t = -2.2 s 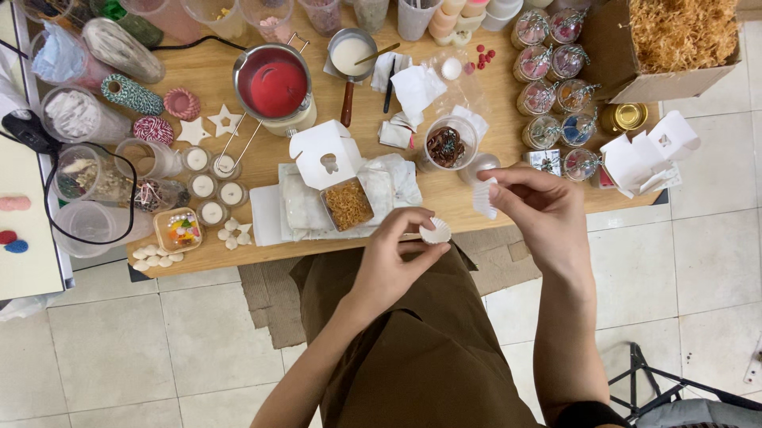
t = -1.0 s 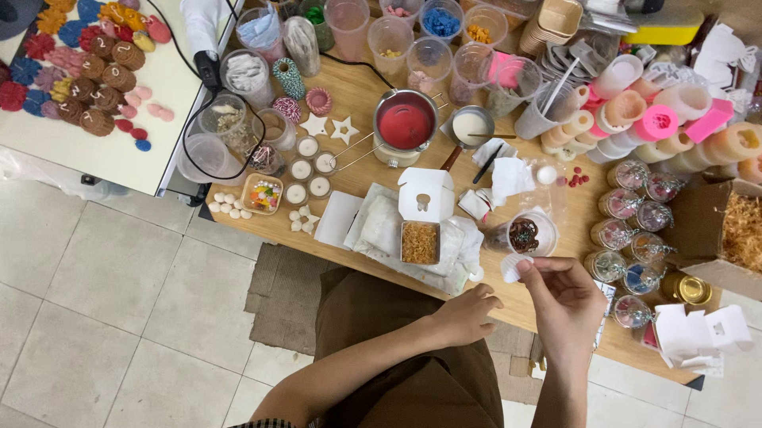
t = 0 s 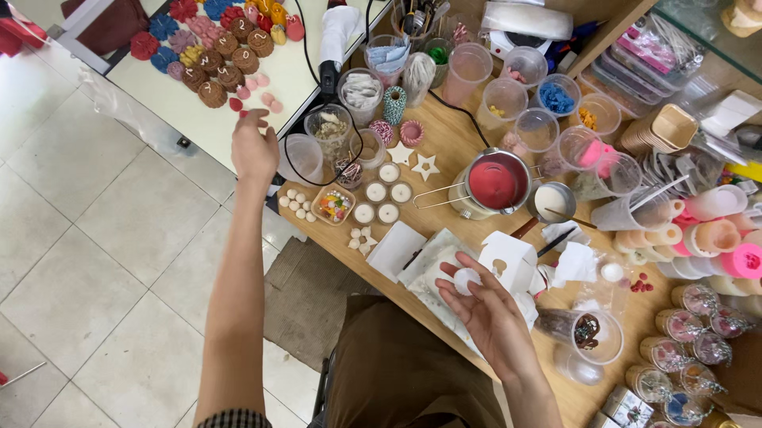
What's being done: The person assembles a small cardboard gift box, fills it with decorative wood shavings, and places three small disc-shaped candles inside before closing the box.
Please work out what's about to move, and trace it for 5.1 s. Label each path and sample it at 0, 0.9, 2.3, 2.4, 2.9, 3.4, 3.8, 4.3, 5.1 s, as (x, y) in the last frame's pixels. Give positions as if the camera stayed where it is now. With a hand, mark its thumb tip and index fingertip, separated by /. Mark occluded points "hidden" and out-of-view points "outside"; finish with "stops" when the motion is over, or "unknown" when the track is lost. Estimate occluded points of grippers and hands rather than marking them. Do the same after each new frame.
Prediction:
white fluted paper cup: (467, 281) (485, 257) (563, 364) (554, 368) (565, 359) (552, 333) (532, 321) stops
pink disc candle: (276, 106) (287, 114) (549, 356) (541, 360) (555, 354) (546, 330) (526, 318) stops
left hand: (270, 132)/(267, 115) (293, 113)/(284, 111) (535, 399)/(542, 340) (530, 398)/(536, 343) (507, 361)/(513, 334) (494, 359)/(508, 335) (494, 355)/(512, 335) (500, 353)/(507, 324) (500, 352)/(509, 323)
right hand: (480, 285)/(458, 261) (519, 255)/(478, 238) (530, 364)/(543, 334) (527, 368)/(536, 339) (554, 362)/(557, 340) (533, 338)/(547, 321) (520, 325)/(535, 313) (522, 335)/(540, 314) (522, 331)/(539, 318)

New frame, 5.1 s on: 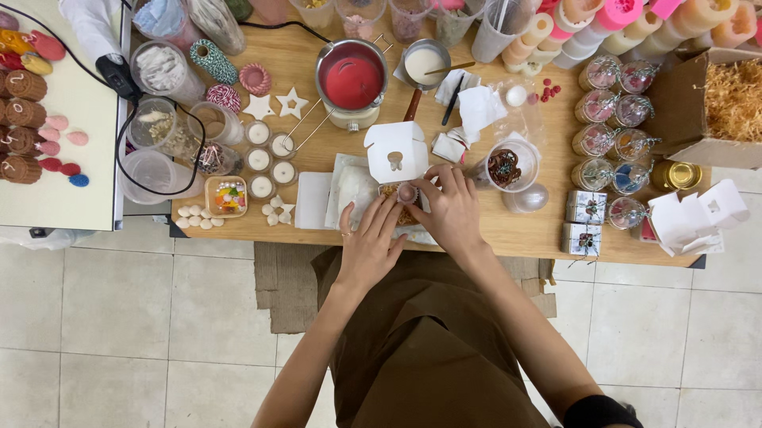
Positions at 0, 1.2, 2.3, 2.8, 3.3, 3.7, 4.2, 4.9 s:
stack of white paper cups: hidden (466, 213) (484, 228) (489, 254) (477, 205) (481, 210) stops
white fluted paper cup: hidden hidden hidden (561, 213) (556, 222) (534, 211) (391, 200) (265, 196)
pink disc candle: (77, 138) (77, 138) (77, 138) (77, 138) (77, 138) (77, 138) (77, 138) (45, 129)
left hand: (404, 233)/(397, 204) (438, 255)/(430, 255) (474, 240)/(475, 206) (497, 268)/(490, 260) (481, 226)/(475, 204) (504, 273)/(494, 255) (178, 190)/(176, 182) (64, 130)/(22, 124)
right hand: (411, 204)/(416, 184) (465, 220)/(467, 219) (492, 255)/(495, 241) (568, 222)/(585, 199) (564, 232)/(575, 215) (539, 228)/(550, 203) (397, 219)/(394, 203) (284, 217)/(272, 204)

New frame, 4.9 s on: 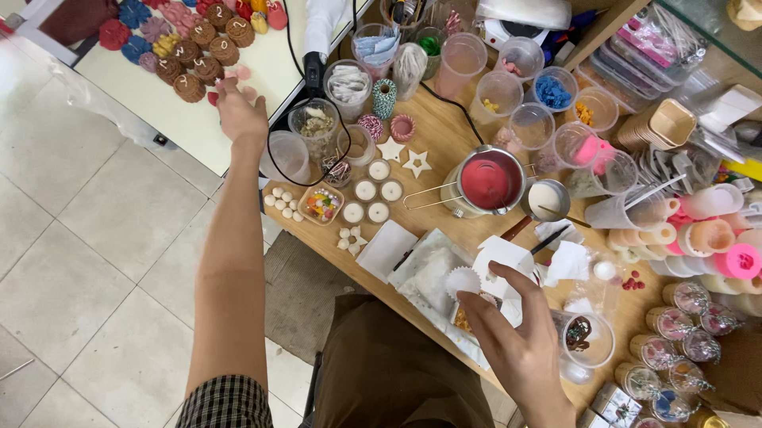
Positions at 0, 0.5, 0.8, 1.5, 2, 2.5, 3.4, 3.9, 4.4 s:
white fluted paper cup: (462, 283) (482, 280) (511, 282) (541, 331) (533, 347) (525, 394) (505, 339) stops
pink disc candle: (249, 94) (258, 80) (452, 218) (537, 326) (537, 350) (527, 395) (507, 339) stops
left hand: (262, 103)/(240, 83) (268, 82)/(250, 70) (453, 235)/(455, 215) (547, 349)/(549, 325) (555, 372)/(551, 331) (537, 418)/(529, 367) (486, 363)/(495, 344) (485, 361)/(493, 344) (488, 364)/(499, 349)
right hand: (466, 309)/(470, 296) (478, 300)/(486, 293) (509, 304)/(517, 296) (549, 361)/(588, 356) (544, 386)/(582, 354) (538, 421)/(541, 391) (509, 356)/(521, 338) (505, 360)/(518, 333) (516, 352)/(520, 342)

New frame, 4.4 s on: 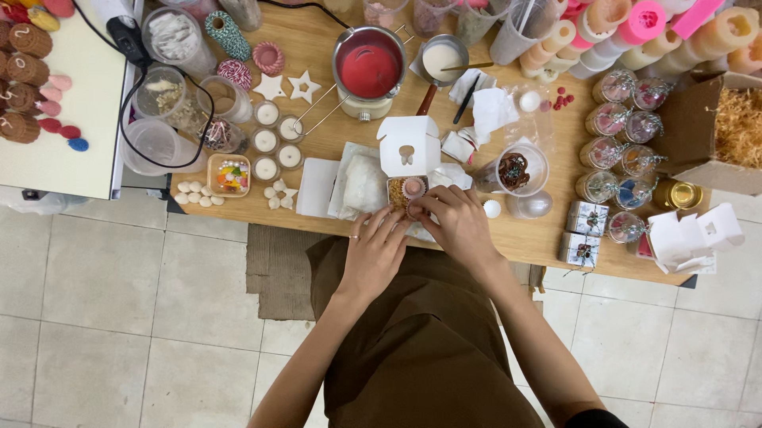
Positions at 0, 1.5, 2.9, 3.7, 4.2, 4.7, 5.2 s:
stack of white paper cups: (492, 208) (480, 206) (489, 227) (518, 230) (499, 213) (496, 223) (496, 223)
white fluted paper cup: hidden hidden hidden (577, 213) (538, 211) (533, 213) (379, 238)
left hand: (403, 238)/(406, 220) (451, 270)/(460, 251) (464, 226)/(472, 201) (493, 232)/(490, 220) (478, 226)/(472, 208) (495, 266)/(488, 247) (364, 238)/(360, 210)
right hand: (417, 214)/(416, 203) (482, 212)/(482, 213) (476, 237)/(484, 230) (563, 231)/(576, 228) (534, 226)/(542, 215) (520, 225)/(532, 215) (394, 255)/(390, 243)

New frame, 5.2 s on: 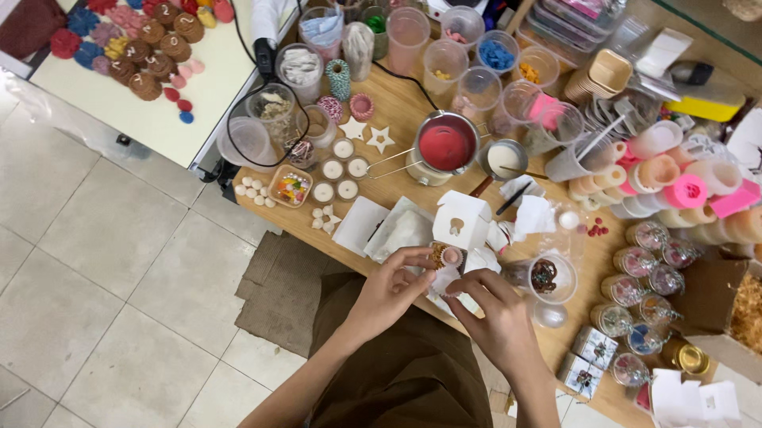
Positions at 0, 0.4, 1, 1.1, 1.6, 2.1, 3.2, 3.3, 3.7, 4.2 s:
white fluted paper cup: (444, 282) (392, 256) (387, 223) (387, 222) (408, 234) (447, 237) (485, 304) (487, 309) (480, 311) (480, 315)
red disc candle: (183, 106) (183, 106) (183, 106) (183, 106) (182, 101) (384, 214) (463, 305) (465, 308) (460, 311) (464, 316)
left hand: (430, 278)/(430, 253) (380, 249)/(385, 243) (178, 99)/(146, 99) (184, 94)/(151, 100) (187, 96)/(173, 96) (381, 209)/(376, 183) (488, 318)/(488, 288) (489, 320)/(487, 286) (476, 326)/(479, 301) (463, 306)/(471, 307)
right hand: (452, 301)/(454, 290) (394, 277)/(393, 264) (388, 239)/(390, 228) (388, 239)/(390, 227) (408, 251)/(409, 238) (445, 252)/(449, 243) (487, 326)/(498, 305) (488, 327)/(501, 302) (481, 332)/(497, 303) (471, 327)/(488, 299)

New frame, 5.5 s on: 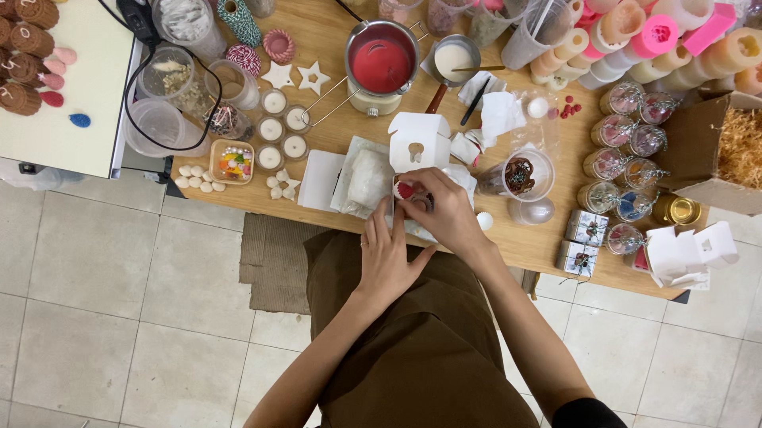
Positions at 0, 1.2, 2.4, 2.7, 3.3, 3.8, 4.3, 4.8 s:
white fluted paper cup: (405, 190) (415, 184) (419, 195) (412, 197) (405, 219) (395, 227) (398, 223) (405, 213)
red disc candle: (405, 190) (418, 184) (422, 195) (416, 198) (407, 218) (394, 226) (396, 222) (403, 212)
left hand: (432, 247)/(398, 205) (437, 233)/(413, 198) (435, 231)/(404, 192) (428, 229)/(399, 194) (419, 241)/(400, 188) (406, 244)/(400, 208) (406, 247)/(393, 198) (394, 233)/(399, 210)
right hand: (403, 203)/(403, 175) (415, 197)/(416, 168) (417, 203)/(423, 180) (410, 206)/(417, 182) (404, 230)/(404, 209) (402, 240)/(397, 218) (396, 233)/(402, 213) (404, 225)/(407, 202)

